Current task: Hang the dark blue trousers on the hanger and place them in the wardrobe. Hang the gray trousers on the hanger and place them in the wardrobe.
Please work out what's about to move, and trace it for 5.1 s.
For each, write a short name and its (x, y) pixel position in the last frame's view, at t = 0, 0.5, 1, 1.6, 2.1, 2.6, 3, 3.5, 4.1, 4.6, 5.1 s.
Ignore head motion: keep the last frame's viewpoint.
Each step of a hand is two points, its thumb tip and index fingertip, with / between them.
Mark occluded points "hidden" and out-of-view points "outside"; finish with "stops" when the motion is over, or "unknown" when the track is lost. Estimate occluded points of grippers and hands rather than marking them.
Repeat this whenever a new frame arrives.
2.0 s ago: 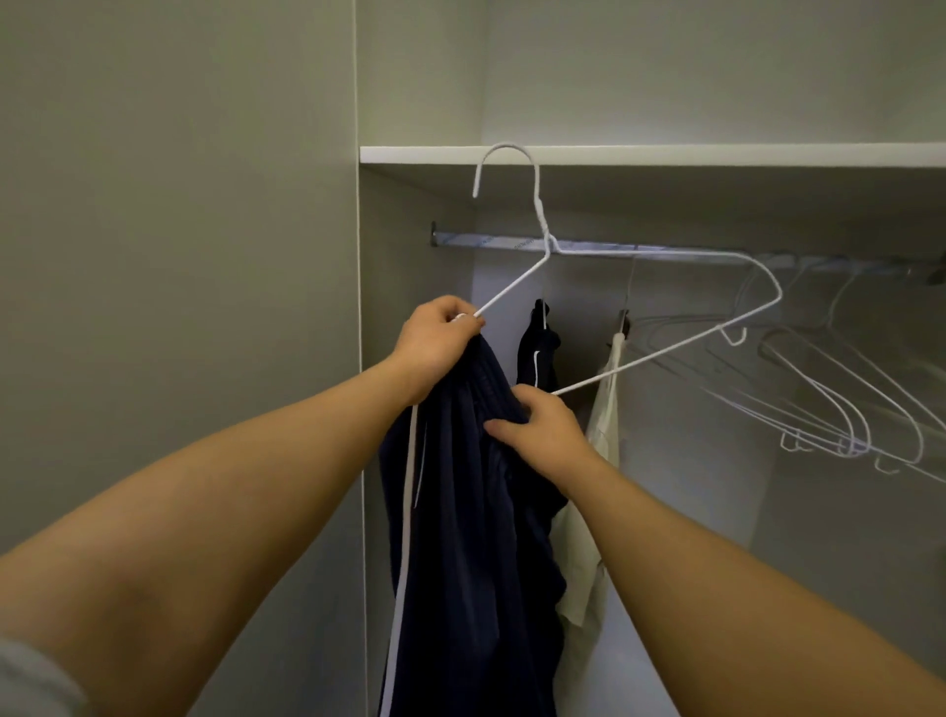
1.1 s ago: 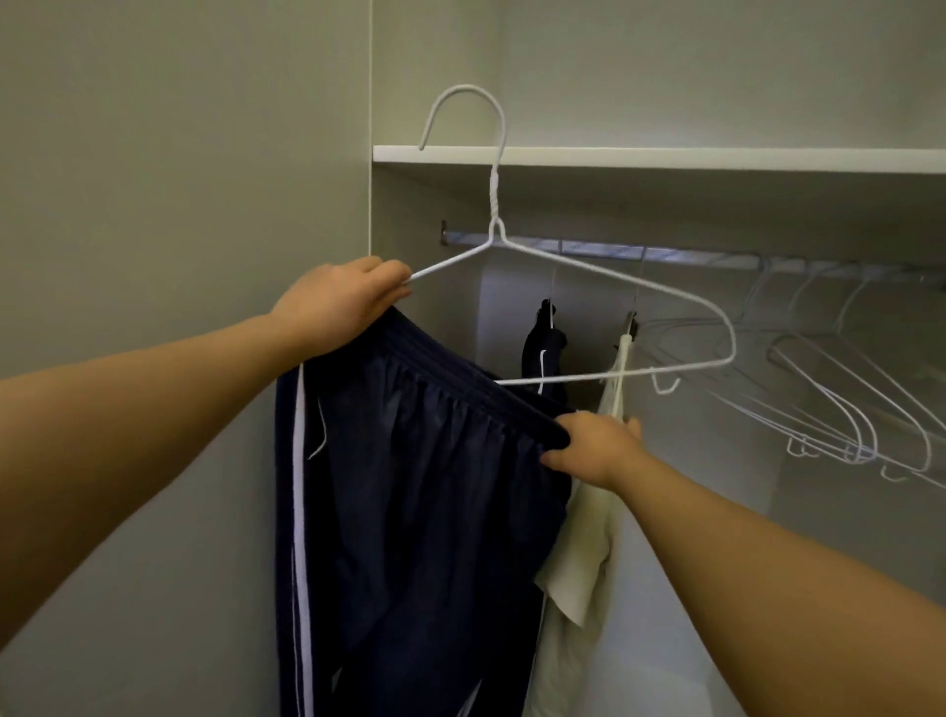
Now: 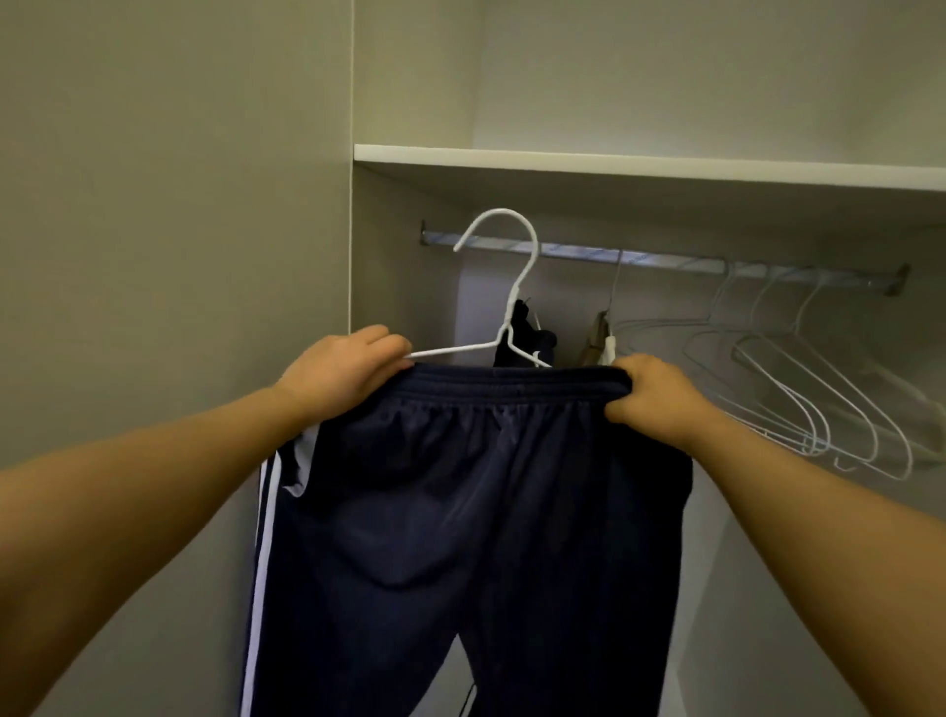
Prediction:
dark blue trousers with white stripes: (473, 540) (519, 544) (506, 520) (442, 406) (457, 393) (452, 412) (470, 476) (470, 476) hidden hidden hidden
white wire hanger: (495, 362) (511, 374) (485, 338) (466, 287) (472, 288) (474, 290) (481, 303) (481, 303) hidden hidden hidden
left hand: (419, 358)/(404, 357) (447, 364)/(444, 366) (522, 355)/(522, 376) (462, 302)/(458, 315) (469, 308)/(464, 306) (480, 312)/(462, 308) (468, 381)/(470, 389) (308, 602)/(321, 601) outside outside outside
right hand: (606, 405)/(603, 393) (576, 430)/(573, 410) (493, 390)/(493, 368) (485, 307)/(490, 302) (506, 310)/(499, 310) (521, 322)/(513, 322) (521, 387)/(512, 389) (382, 569)/(380, 578) outside outside outside

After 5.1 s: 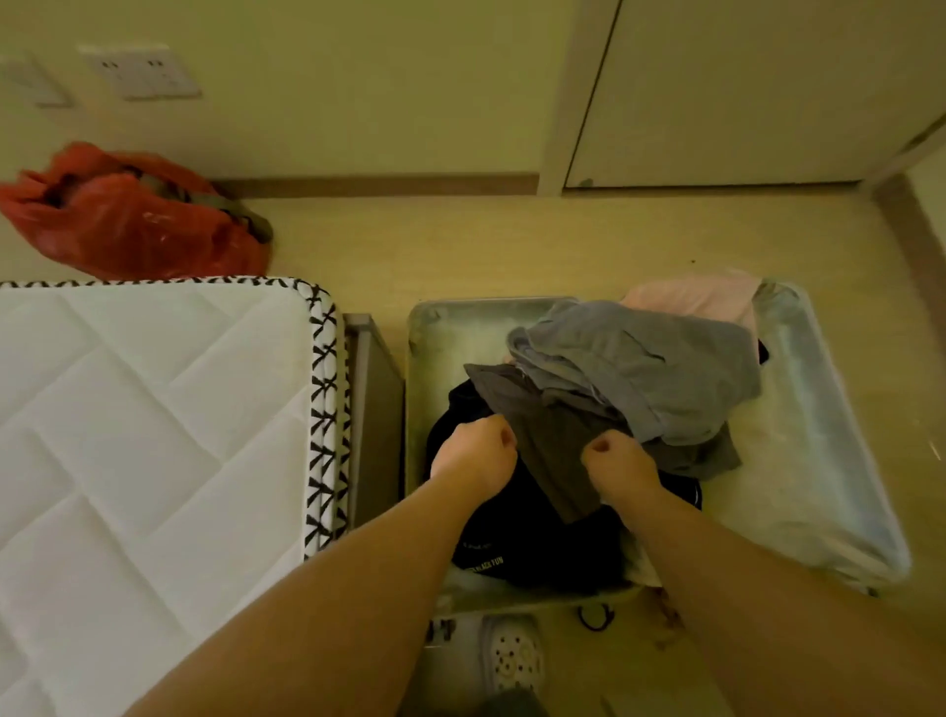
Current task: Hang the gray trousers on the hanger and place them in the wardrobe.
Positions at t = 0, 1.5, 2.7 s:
gray trousers: (643, 367) (630, 381) hidden
left hand: (504, 435)/(510, 447) (557, 419)/(566, 380) unknown
right hand: (582, 450)/(581, 459) (649, 398)/(633, 414) unknown

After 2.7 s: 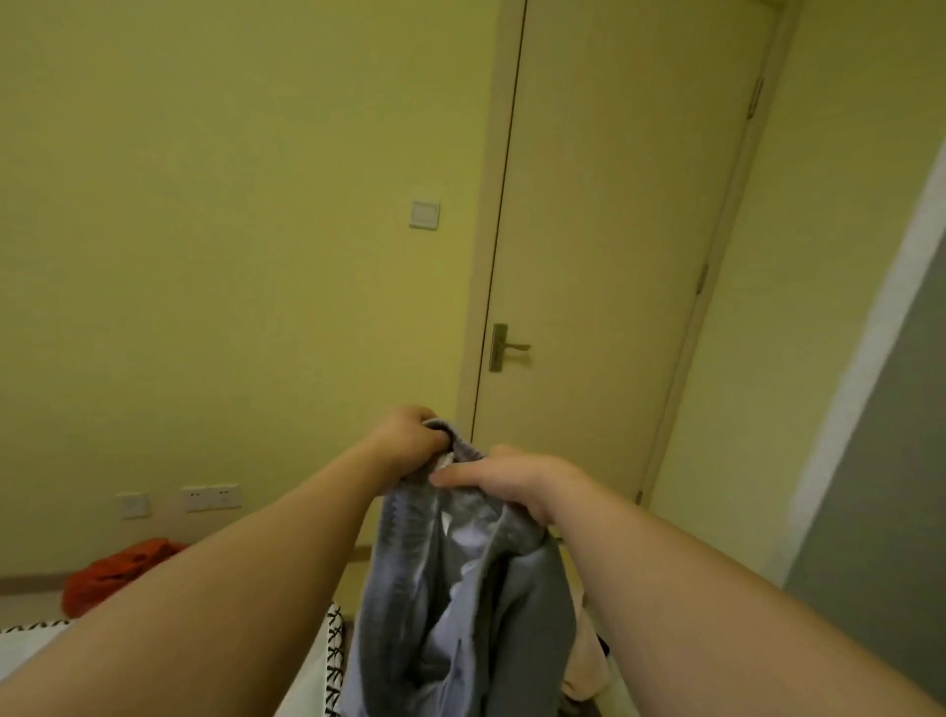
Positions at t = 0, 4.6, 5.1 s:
gray trousers: (466, 591) outside outside
left hand: (441, 441)/(448, 446) outside outside

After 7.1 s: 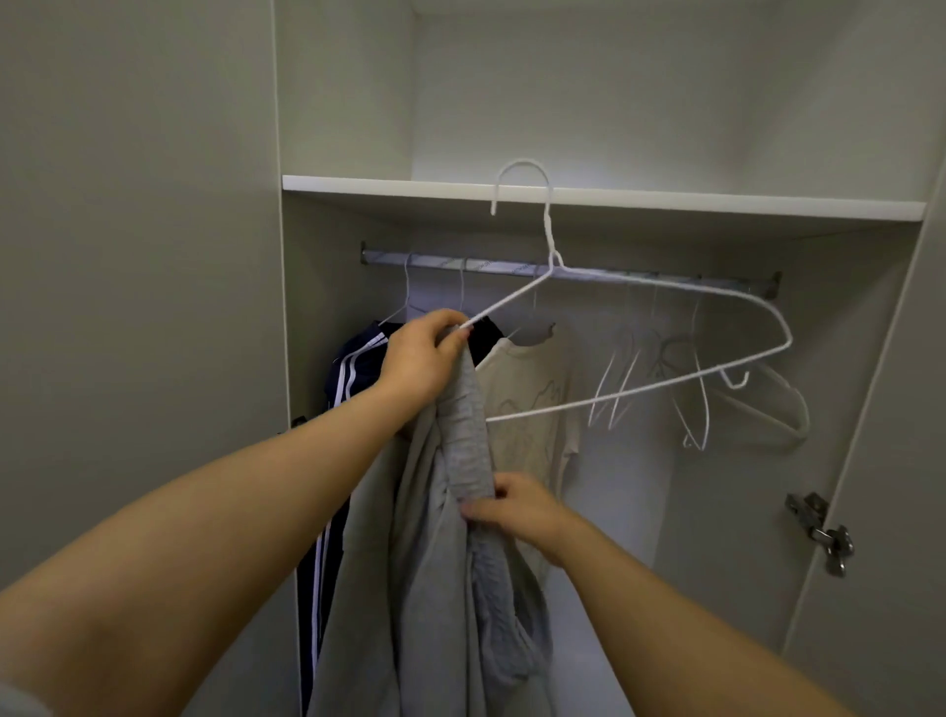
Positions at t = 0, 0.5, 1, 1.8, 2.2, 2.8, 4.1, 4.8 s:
gray trousers: (429, 554) (404, 510) (394, 547) (452, 527) (458, 554) (455, 586) (498, 579) (572, 613)
white wire hanger: (569, 325) (515, 303) (459, 414) (503, 366) (497, 401) (503, 415) (532, 430) (567, 472)
left hand: (460, 321)/(464, 316) (394, 275)/(400, 266) (357, 376)/(356, 380) (405, 361)/(412, 359) (399, 390)/(412, 388) (461, 344)/(472, 346) (491, 410)/(493, 409) (528, 442)/(531, 441)
right hand: (462, 505)/(458, 491) (573, 531)/(566, 520) (623, 453)/(615, 452) (617, 374)/(638, 371) (605, 420)/(602, 425) (538, 416)/(552, 446) (565, 441)/(575, 463) (603, 462)/(615, 487)

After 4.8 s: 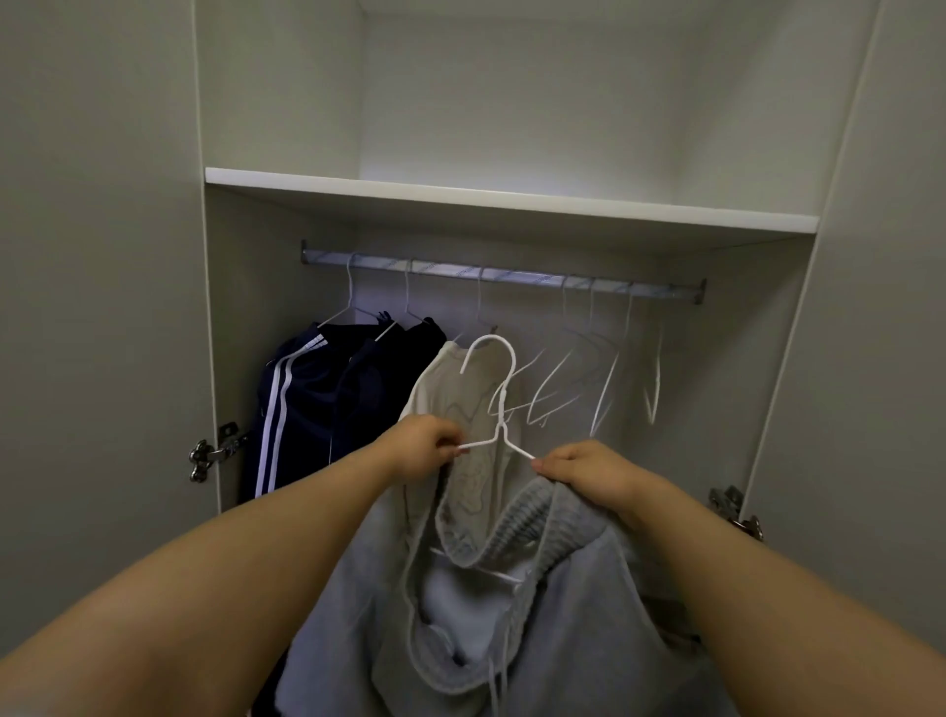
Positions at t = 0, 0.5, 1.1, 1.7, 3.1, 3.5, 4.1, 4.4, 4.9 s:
gray trousers: (495, 614) (569, 617) (461, 553) (500, 508) (486, 428) (484, 424) (481, 433) (466, 458) (466, 458)
white wire hanger: (495, 473) (562, 473) (480, 409) (514, 383) (481, 314) (477, 307) (467, 323) stops
cream T-shirt on a hanger: (461, 444) (461, 444) (406, 424) (392, 395) (401, 389) (405, 397) (428, 409) (428, 415) (415, 456)
left hand: (458, 443)/(463, 443) (453, 437)/(461, 434) (392, 390)/(400, 390) (421, 353)/(424, 351) (419, 329)/(418, 335) (431, 340)/(429, 346) (444, 346)/(440, 333) (441, 340)/(438, 327) (397, 344)/(398, 355)
right hand: (528, 462)/(538, 486) (585, 488)/(586, 502) (477, 427)/(471, 429) (511, 390)/(518, 396) (485, 321)/(478, 323) (481, 310)/(477, 316) (463, 323)/(476, 334) (480, 337)/(482, 336) (408, 351)/(407, 353)

